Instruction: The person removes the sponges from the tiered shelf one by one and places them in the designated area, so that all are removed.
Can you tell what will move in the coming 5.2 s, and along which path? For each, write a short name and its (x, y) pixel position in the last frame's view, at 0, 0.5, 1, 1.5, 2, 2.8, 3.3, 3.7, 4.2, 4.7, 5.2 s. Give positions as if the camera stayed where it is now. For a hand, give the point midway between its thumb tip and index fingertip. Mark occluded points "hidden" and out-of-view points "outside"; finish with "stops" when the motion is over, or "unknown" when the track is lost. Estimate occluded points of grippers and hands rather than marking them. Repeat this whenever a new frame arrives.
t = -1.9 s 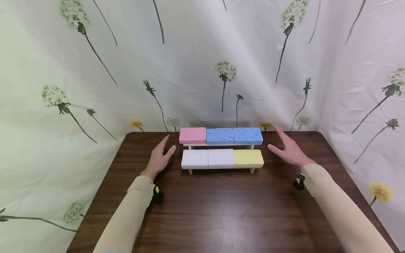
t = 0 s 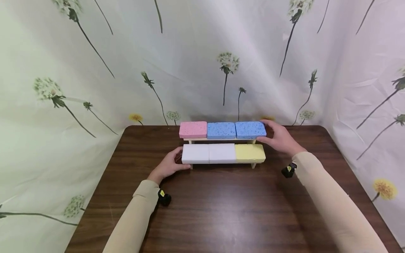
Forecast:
blue sponge: (251, 129) (258, 128) (264, 128) (273, 128) (279, 130) (273, 142) (270, 146) stops
right hand: (250, 130) (258, 129) (265, 128) (273, 128) (278, 130) (272, 140) (269, 143) (268, 144) (268, 144) (270, 142) (262, 132)

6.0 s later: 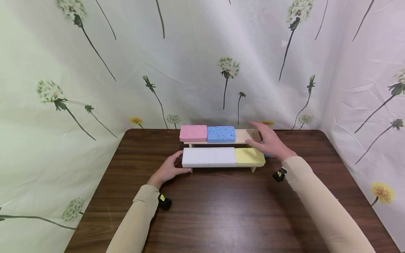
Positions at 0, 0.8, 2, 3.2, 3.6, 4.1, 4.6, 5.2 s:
blue sponge: (221, 134) (221, 134) (221, 133) (234, 132) (239, 132) (245, 132) (252, 133) (259, 134)
right hand: (240, 132) (224, 133) (222, 133) (234, 132) (239, 132) (245, 131) (253, 132) (260, 133)

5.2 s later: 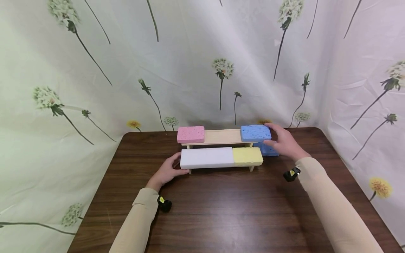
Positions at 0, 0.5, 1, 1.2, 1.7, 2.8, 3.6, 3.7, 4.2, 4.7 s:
blue sponge: (256, 133) (261, 133) (267, 133) (269, 133) (274, 136) (287, 141) (291, 146) stops
right hand: (257, 132) (262, 132) (268, 132) (270, 133) (275, 136) (289, 140) (293, 146) (293, 146) (292, 147) (290, 148)

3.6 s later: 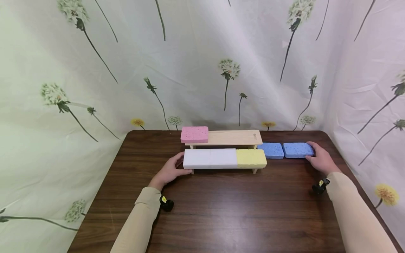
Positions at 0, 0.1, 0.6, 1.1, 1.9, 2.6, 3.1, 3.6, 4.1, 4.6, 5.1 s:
right hand: (298, 149) (298, 149) (297, 150) (295, 151) (295, 150) (285, 141) (264, 132) (244, 131) (227, 132) (217, 134) (208, 134)

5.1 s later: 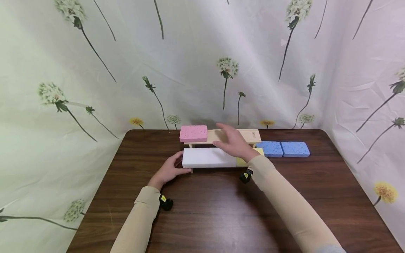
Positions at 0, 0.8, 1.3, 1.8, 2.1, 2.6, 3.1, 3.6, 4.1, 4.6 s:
pink sponge: (194, 134) (194, 134) (193, 133) (194, 133) (196, 133) (202, 133) (207, 133) (213, 134) (219, 134) (229, 132)
right hand: (206, 133) (197, 132) (193, 132) (194, 133) (197, 132) (202, 131) (208, 132) (214, 134) (220, 134) (230, 132)

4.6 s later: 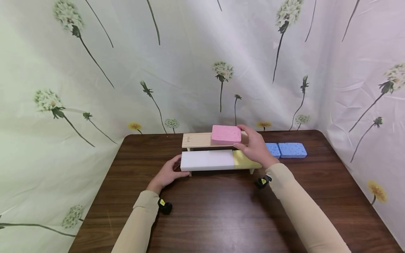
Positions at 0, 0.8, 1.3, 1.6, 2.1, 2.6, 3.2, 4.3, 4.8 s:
pink sponge: (226, 135) (241, 134) (252, 134) (257, 135) (265, 137) (273, 142) (279, 147) (283, 156) (282, 161)
right hand: (227, 135) (242, 135) (253, 136) (258, 137) (266, 139) (274, 144) (280, 149) (283, 157) (283, 161)

